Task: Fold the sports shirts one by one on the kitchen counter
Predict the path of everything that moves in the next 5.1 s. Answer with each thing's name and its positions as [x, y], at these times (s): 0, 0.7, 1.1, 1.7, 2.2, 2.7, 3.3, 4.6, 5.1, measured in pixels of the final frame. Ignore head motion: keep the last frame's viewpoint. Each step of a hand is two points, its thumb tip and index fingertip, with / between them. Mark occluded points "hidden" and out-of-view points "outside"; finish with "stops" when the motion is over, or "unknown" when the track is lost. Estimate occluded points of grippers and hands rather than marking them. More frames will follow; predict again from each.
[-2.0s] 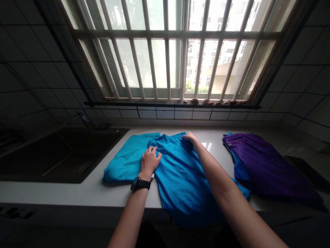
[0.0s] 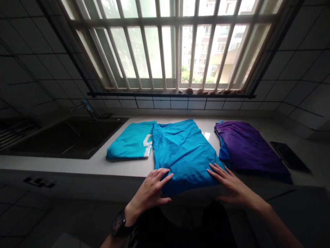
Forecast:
blue sports shirt with white marathon print: [184, 155] [181, 145] [179, 149] [179, 152] [177, 149] [179, 152] [184, 152] [183, 148] [180, 149]
left hand: [169, 188]/[174, 174] [158, 152]/[161, 150] [162, 159]/[160, 164] [158, 169]/[158, 172] [151, 161]/[152, 163] [153, 129]/[150, 135] [164, 140]/[166, 135] [181, 160]/[184, 153] [159, 164]/[163, 158]
right hand: [218, 188]/[205, 169] [209, 156]/[205, 155] [202, 164]/[200, 159] [202, 177]/[199, 171] [194, 167]/[190, 165] [201, 143]/[199, 140] [201, 135]/[199, 128] [191, 150]/[190, 142] [200, 158]/[193, 154]

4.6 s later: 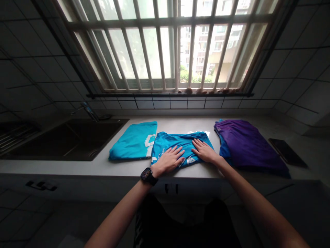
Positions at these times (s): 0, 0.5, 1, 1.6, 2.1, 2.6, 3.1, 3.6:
blue sports shirt with white marathon print: [184, 147] [181, 148] [193, 145] [187, 152] [185, 151] [186, 153] [152, 120] [179, 157]
left hand: [182, 160]/[185, 152] [161, 164]/[164, 158] unknown
right hand: [192, 150]/[191, 142] [201, 157]/[194, 154] [199, 107]/[193, 104] [178, 149]/[175, 141] [188, 141]/[188, 136] [174, 136]/[175, 131] [193, 116]/[184, 122] [186, 151]/[185, 150]

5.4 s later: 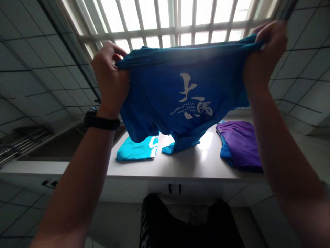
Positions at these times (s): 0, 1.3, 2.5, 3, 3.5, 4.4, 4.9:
blue sports shirt with white marathon print: [186, 93] [181, 138] [184, 137] [185, 140] [185, 139] [186, 137] [186, 151]
left hand: [134, 64]/[131, 62] [151, 132]/[149, 129] [155, 121]/[157, 119] [164, 137]/[166, 136] [165, 136]/[166, 135] [174, 138]/[173, 139] [176, 140]/[174, 142]
right hand: [249, 54]/[241, 45] [212, 123]/[211, 121] [209, 123]/[211, 118] [200, 135]/[198, 131] [211, 134]/[208, 131] [189, 152]/[187, 152] [187, 195]/[184, 199]

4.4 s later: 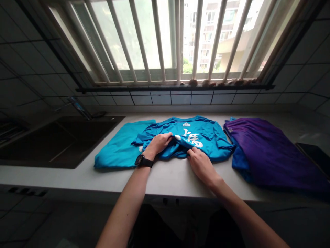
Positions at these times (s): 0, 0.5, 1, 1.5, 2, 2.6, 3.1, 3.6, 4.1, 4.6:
blue sports shirt with white marathon print: [187, 138] [187, 158] [190, 157] [188, 158] [188, 156] [189, 158] [190, 158] [188, 161] stops
left hand: [171, 138]/[171, 140] [174, 141]/[171, 144] [172, 142]/[170, 145] [166, 139]/[166, 143] [155, 170]/[152, 174] [166, 164]/[169, 163] [162, 161]/[163, 162] [162, 141]/[163, 137] [151, 131]/[147, 130] [140, 127]/[137, 125]
right hand: [189, 158]/[187, 158] [187, 236]/[181, 241] unknown

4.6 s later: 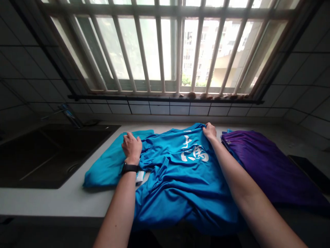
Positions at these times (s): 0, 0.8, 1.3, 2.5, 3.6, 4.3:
left hand: [138, 138]/[135, 135] [132, 140]/[133, 137] [135, 141]/[134, 138] [127, 135]/[129, 139] [158, 156]/[154, 153] [152, 145]/[152, 143]
right hand: [201, 129]/[202, 128] [217, 138]/[215, 134] [224, 132]/[220, 133] [222, 129]/[218, 133] unknown

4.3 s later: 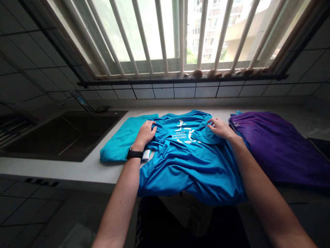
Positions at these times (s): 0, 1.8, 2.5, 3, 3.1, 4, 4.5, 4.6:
left hand: [157, 128]/[157, 127] [153, 159]/[146, 159] [139, 146]/[132, 146] [149, 168]/[150, 162] [152, 189]/[156, 180] [154, 172]/[158, 164] stops

